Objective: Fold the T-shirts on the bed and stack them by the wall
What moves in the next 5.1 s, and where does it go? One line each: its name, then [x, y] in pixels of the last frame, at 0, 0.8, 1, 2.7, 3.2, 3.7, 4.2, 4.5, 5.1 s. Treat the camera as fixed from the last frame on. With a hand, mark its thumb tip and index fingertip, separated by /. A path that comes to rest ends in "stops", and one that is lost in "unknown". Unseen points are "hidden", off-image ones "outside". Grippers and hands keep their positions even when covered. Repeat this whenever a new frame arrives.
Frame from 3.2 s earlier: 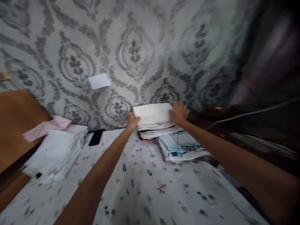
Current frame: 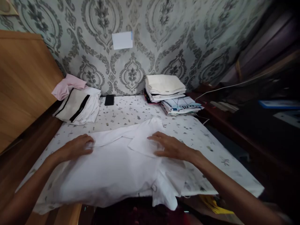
white T-shirt: [115, 167] [116, 148] [117, 142] [112, 166] [117, 167] [120, 155] [129, 144] [127, 142] [124, 149]
left hand: [90, 149]/[92, 145] [75, 112]/[74, 114] [79, 108]/[78, 111] [61, 172]/[57, 163] [105, 190]/[106, 194] [161, 134]/[164, 133] [170, 131]/[173, 131] [170, 137]/[175, 133] [123, 125]/[122, 119]
right hand: [155, 150]/[148, 140] [149, 101]/[151, 99] [142, 96]/[140, 96] [173, 195]/[174, 204] [180, 215]/[170, 208] [183, 158]/[182, 157] [181, 155]/[183, 160] [178, 149]/[175, 145] [142, 130]/[141, 124]

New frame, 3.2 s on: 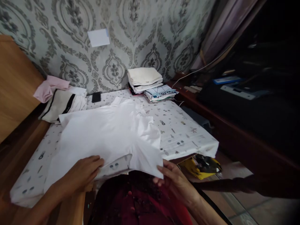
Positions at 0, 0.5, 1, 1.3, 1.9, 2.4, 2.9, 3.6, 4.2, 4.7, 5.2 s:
white T-shirt: [102, 137] [105, 137] [110, 130] [109, 130] [113, 138] [115, 136] [110, 142] [110, 139] [114, 138] [116, 136] [113, 137]
left hand: [99, 167]/[101, 171] [143, 116]/[146, 116] [152, 114]/[153, 113] [151, 118]/[155, 115] [111, 116]/[110, 111] [83, 118]/[85, 115] unknown
right hand: [155, 166]/[151, 166] [161, 132]/[161, 132] [161, 130]/[162, 134] [158, 126]/[156, 124] [128, 117]/[127, 113] [133, 105]/[133, 104] [125, 100]/[126, 99] [125, 100]/[126, 99] [125, 100]/[126, 99] [126, 100]/[126, 98] [128, 111]/[126, 109]

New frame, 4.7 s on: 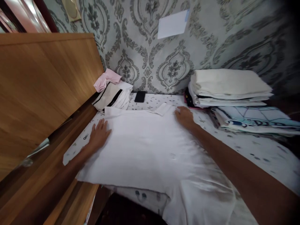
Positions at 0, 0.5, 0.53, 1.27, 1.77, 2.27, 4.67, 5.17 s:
white T-shirt: [148, 151] [145, 151] [144, 150] [146, 155] [144, 156] [143, 156] stops
left hand: [109, 130]/[107, 123] [155, 120]/[158, 116] [157, 118]/[160, 116] [165, 134]/[167, 136] [164, 146]/[167, 148] [164, 148]/[167, 151] [133, 127]/[132, 128] [133, 127]/[132, 128]
right hand: [175, 111]/[176, 108] [176, 128]/[173, 124] [176, 129]/[174, 124] [184, 130]/[183, 121] [196, 117]/[193, 121] [193, 116]/[192, 118] [197, 119]/[200, 121] [202, 120]/[198, 119]

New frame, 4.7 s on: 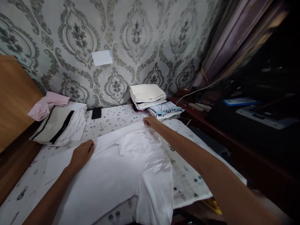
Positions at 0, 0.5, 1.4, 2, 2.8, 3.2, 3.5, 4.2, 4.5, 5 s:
left hand: [93, 146]/[93, 147] [93, 146]/[93, 147] [114, 151]/[115, 147] [123, 152]/[125, 154] [123, 157]/[125, 148] [89, 161]/[94, 156] [70, 169]/[73, 161] [57, 170]/[66, 168] [47, 175]/[54, 173] [51, 171]/[54, 169]
right hand: [142, 120]/[143, 121] [144, 119]/[142, 119] [145, 152]/[146, 151] [144, 156]/[146, 158] [135, 128]/[137, 122] [130, 156]/[130, 148] [136, 155]/[136, 160] [139, 152]/[138, 157] [130, 157]/[131, 157] [55, 155]/[55, 158]

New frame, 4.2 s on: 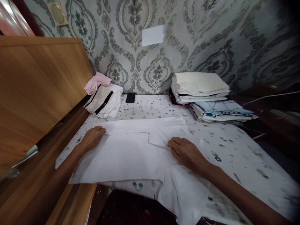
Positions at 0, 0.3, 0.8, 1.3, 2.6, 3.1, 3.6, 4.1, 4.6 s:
white T-shirt: [135, 153] [136, 153] [136, 152] [138, 151] [135, 152] [137, 151] [137, 147] [144, 152] [144, 154]
left hand: [100, 134]/[105, 135] [94, 135]/[98, 135] [97, 133]/[99, 133] [99, 132]/[102, 133] [161, 146]/[164, 151] [158, 145]/[158, 148] [165, 145]/[168, 134] [176, 218]/[185, 206] [175, 194]/[186, 202]
right hand: [174, 146]/[170, 150] [163, 147]/[163, 147] [100, 123]/[99, 125] [95, 127]/[97, 130] [178, 131]/[175, 128] [183, 132]/[175, 129] [183, 132]/[176, 129] [217, 155]/[207, 149] [208, 217]/[196, 188]

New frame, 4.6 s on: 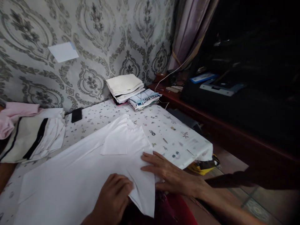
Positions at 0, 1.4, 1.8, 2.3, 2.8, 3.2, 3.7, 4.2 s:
white T-shirt: [90, 174] [95, 146] [91, 150] [89, 155] stops
left hand: [125, 192]/[136, 190] [109, 131]/[105, 131] [106, 132]/[104, 133] [104, 134]/[103, 135] [104, 135]/[102, 135] [104, 134]/[102, 134] [69, 180]/[78, 170] [13, 200]/[13, 203]
right hand: [154, 187]/[141, 170] [143, 130]/[140, 126] [145, 134]/[140, 131] [143, 133]/[140, 135] [147, 137]/[144, 138] [143, 134]/[141, 135] [107, 138]/[106, 132] [109, 138]/[107, 132]

